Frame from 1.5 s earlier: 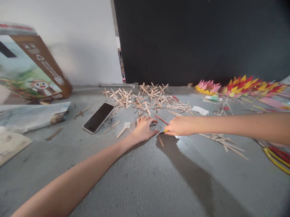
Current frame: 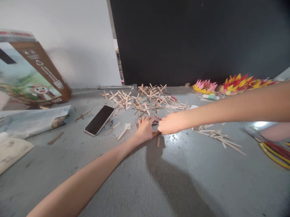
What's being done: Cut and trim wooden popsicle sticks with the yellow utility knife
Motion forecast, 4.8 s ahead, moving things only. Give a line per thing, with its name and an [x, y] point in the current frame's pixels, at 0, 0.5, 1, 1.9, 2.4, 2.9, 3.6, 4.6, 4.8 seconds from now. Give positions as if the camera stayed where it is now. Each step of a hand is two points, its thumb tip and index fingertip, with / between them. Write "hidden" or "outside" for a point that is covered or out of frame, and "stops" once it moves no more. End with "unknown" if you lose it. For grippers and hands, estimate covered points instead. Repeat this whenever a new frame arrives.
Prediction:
yellow utility knife: [168, 129] [169, 128] [161, 133] [162, 133] [163, 134] [163, 133] [175, 131] [179, 134] [173, 131]
wooden popsicle stick: [159, 140] [158, 140] [160, 139] [163, 138] [163, 139] [160, 139] [160, 138] [159, 130] [156, 127]
left hand: [160, 133]/[158, 124] [158, 130]/[158, 124] [162, 148]/[163, 134] [166, 142]/[158, 126] [167, 145]/[156, 132] [165, 149]/[165, 132] [166, 149]/[162, 134] [164, 141]/[162, 124] [158, 135]/[158, 121]
right hand: [163, 134]/[167, 133] [164, 135]/[172, 135] [164, 135]/[167, 134] [166, 134]/[168, 133] [165, 135]/[167, 135] [166, 133]/[169, 133] [162, 137]/[170, 137] [171, 126]/[170, 129] [172, 133]/[168, 128]

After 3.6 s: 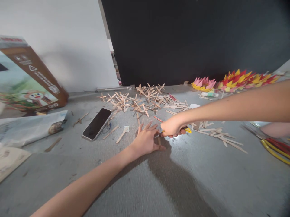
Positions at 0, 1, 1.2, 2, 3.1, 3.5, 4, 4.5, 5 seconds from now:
yellow utility knife: [174, 131] [179, 135] [172, 132] [169, 135] [169, 137] [166, 141] [174, 135] [177, 136] [175, 134]
wooden popsicle stick: [159, 140] [158, 132] [155, 129] [156, 128] [157, 128] [154, 126] [155, 127] [158, 132] [155, 131]
left hand: [166, 151]/[162, 135] [163, 142]/[161, 125] [157, 136]/[157, 122] [158, 136]/[159, 122] [157, 135]/[159, 122] [156, 133]/[155, 120] [158, 134]/[156, 121] [161, 138]/[159, 128] [156, 134]/[159, 135]
right hand: [161, 139]/[169, 138] [170, 128]/[169, 130] [171, 134]/[167, 129] [169, 137]/[163, 131] [167, 139]/[162, 138] [166, 147]/[157, 143] [173, 137]/[167, 133] [179, 124]/[178, 125] [176, 136]/[176, 133]

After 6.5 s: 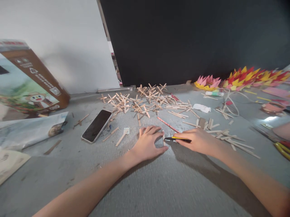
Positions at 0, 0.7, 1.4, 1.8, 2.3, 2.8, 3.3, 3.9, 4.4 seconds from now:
yellow utility knife: [179, 139] [178, 139] [168, 136] stops
right hand: [179, 140]/[172, 138] [178, 140]/[173, 139] [176, 135]/[176, 136] [178, 135]/[175, 137] [176, 135]/[176, 136] [176, 136]/[174, 136] stops

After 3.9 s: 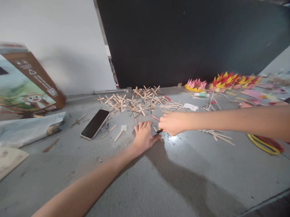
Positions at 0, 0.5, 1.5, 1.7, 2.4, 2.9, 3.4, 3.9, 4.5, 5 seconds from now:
yellow utility knife: [160, 131] [161, 130] [173, 124] [174, 129] [172, 140] stops
left hand: [161, 136]/[155, 126] [163, 141]/[157, 126] [162, 143]/[159, 127] [161, 142]/[159, 127] [158, 137]/[156, 123] stops
right hand: [168, 130]/[167, 131] [166, 130]/[166, 130] [172, 126]/[168, 119] [174, 131]/[170, 123] [172, 142]/[164, 134] stops

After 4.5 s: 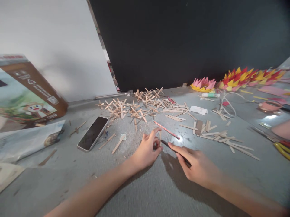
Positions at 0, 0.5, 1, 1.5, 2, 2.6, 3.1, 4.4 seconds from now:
yellow utility knife: [178, 154] [176, 152] [178, 152] [179, 152] [178, 150] [176, 150] [179, 150] [175, 137]
wooden popsicle stick: [160, 139] [159, 138] [161, 138] [160, 137] [158, 135] [158, 135] [158, 136] [152, 131]
left hand: [160, 147]/[162, 131] [160, 147]/[161, 131] [160, 147]/[162, 131] [159, 145]/[161, 131] [159, 143]/[158, 129] [159, 143]/[159, 129] [159, 144]/[158, 130] [156, 141]/[153, 127]
right hand: [179, 156]/[169, 145] [178, 155]/[169, 144] [177, 155]/[168, 146] [176, 156]/[169, 145] [177, 152]/[169, 143] [175, 153]/[167, 144] [175, 150]/[168, 145] [160, 139]/[154, 139]

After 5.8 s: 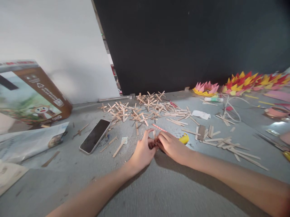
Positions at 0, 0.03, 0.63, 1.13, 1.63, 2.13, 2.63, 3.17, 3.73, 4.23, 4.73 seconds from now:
wooden popsicle stick: hidden hidden hidden [172, 121] [172, 123] [172, 122] [170, 123] [155, 139] [153, 139] [156, 141] [155, 141]
left hand: [156, 147]/[155, 132] [156, 147]/[155, 132] [156, 142]/[152, 129] [156, 142]/[151, 128] [156, 142]/[151, 129] [156, 142]/[151, 129] [156, 141]/[151, 129] [156, 141]/[152, 128] [155, 141]/[154, 134] [156, 143]/[159, 137] [156, 144]/[158, 136]
right hand: [158, 143]/[158, 145] [158, 143]/[158, 145] [163, 134]/[165, 133] [171, 124]/[172, 123] [174, 123]/[176, 124] [175, 122]/[177, 123] [170, 122]/[172, 125] [159, 141]/[160, 145] [160, 141]/[160, 145] [162, 143]/[166, 150] [160, 143]/[160, 147]

